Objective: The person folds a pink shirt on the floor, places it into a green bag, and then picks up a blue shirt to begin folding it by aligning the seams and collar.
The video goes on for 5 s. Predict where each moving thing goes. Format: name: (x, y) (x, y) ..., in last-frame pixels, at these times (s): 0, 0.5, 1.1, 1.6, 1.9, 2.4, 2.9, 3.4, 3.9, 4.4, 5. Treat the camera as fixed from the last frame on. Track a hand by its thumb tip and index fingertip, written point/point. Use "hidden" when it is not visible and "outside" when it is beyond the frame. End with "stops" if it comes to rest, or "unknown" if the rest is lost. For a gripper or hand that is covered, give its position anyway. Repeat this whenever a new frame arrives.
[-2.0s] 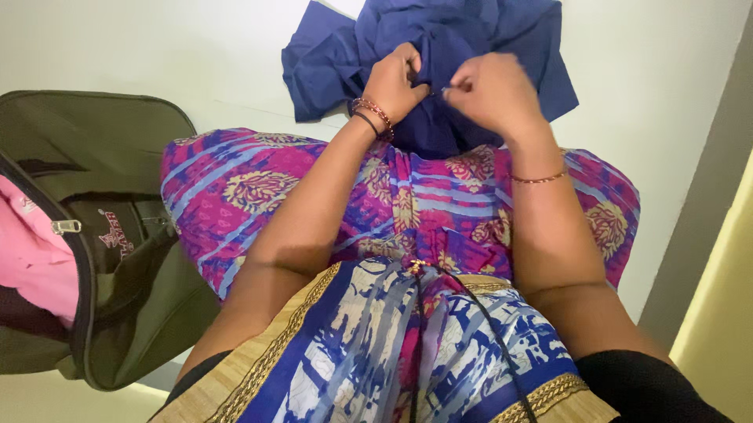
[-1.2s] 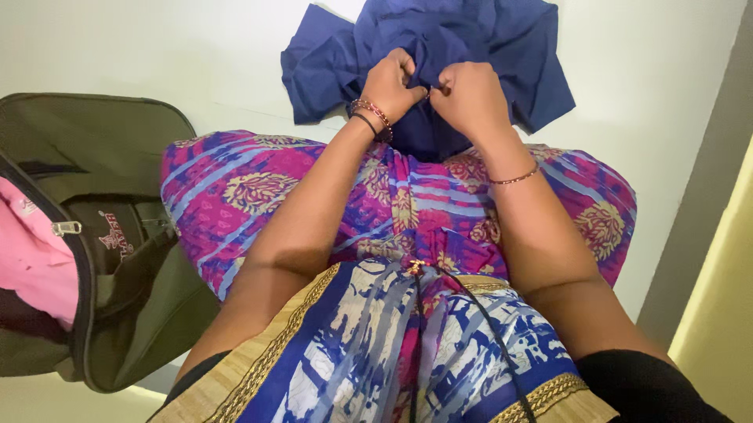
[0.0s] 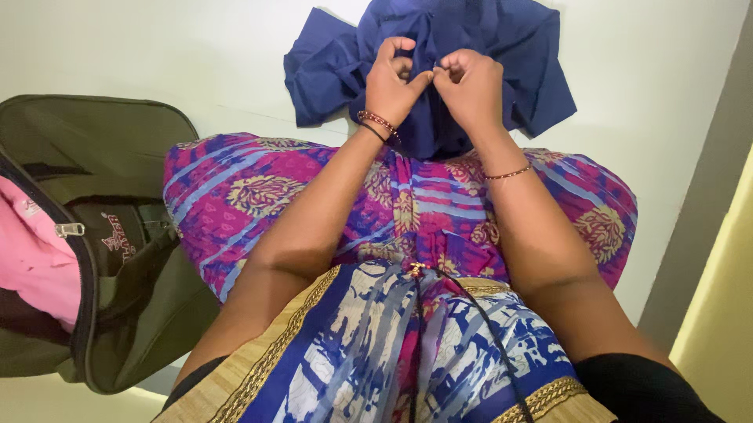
blue shirt: (433, 66) (435, 66) (433, 67) (434, 69) (434, 68) (432, 68) (432, 66) (431, 66) (431, 67) (432, 81) (418, 93)
left hand: (427, 75)/(407, 47) (423, 72)/(405, 46) (420, 75)/(403, 47) (415, 75)/(400, 50) (414, 73)/(395, 52) (409, 69)/(390, 57) (421, 72)/(400, 51) (412, 70)/(403, 67) (409, 76)/(400, 53) (429, 171)/(430, 160) (367, 67)/(362, 40)
right hand: (437, 68)/(441, 69) (437, 74)/(439, 76) (428, 79)/(432, 83) (419, 83)/(431, 86) (417, 86)/(431, 82) (417, 88)/(430, 80) (431, 81)/(433, 83) (424, 76)/(422, 83) (429, 74)/(428, 80) (454, 88)/(468, 67) (440, 108)/(434, 96)

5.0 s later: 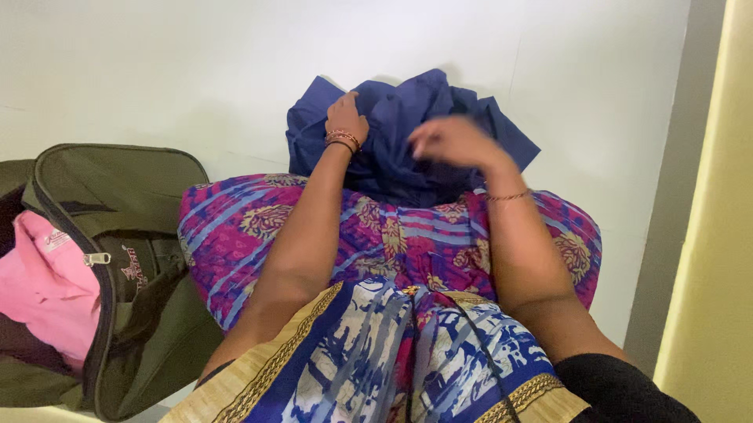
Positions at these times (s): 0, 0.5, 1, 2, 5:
blue shirt: (406, 139) (411, 133) (415, 121) (396, 113) (476, 70)
left hand: (360, 117)/(355, 95) (348, 92)/(329, 81) (287, 113)/(284, 111) (321, 164)/(320, 162) outside
right hand: (425, 150)/(420, 140) (497, 98)/(510, 102) (571, 133)/(585, 137) (497, 134)/(495, 126) (681, 5)/outside

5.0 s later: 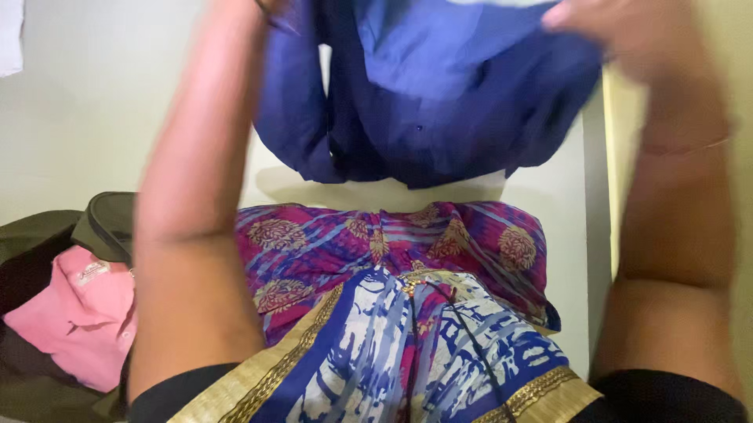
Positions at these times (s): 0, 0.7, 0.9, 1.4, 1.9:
blue shirt: (421, 85) (420, 166) (414, 174) (423, 166) (438, 154)
left hand: (396, 5)/outside (424, 112)/(433, 97) (412, 128)/(420, 96) (408, 149)/(416, 135) (390, 140)/(402, 128)
right hand: (551, 15)/(554, 4) (434, 103)/(440, 92) (424, 117)/(427, 129) (417, 143)/(405, 139) (551, 76)/(545, 68)

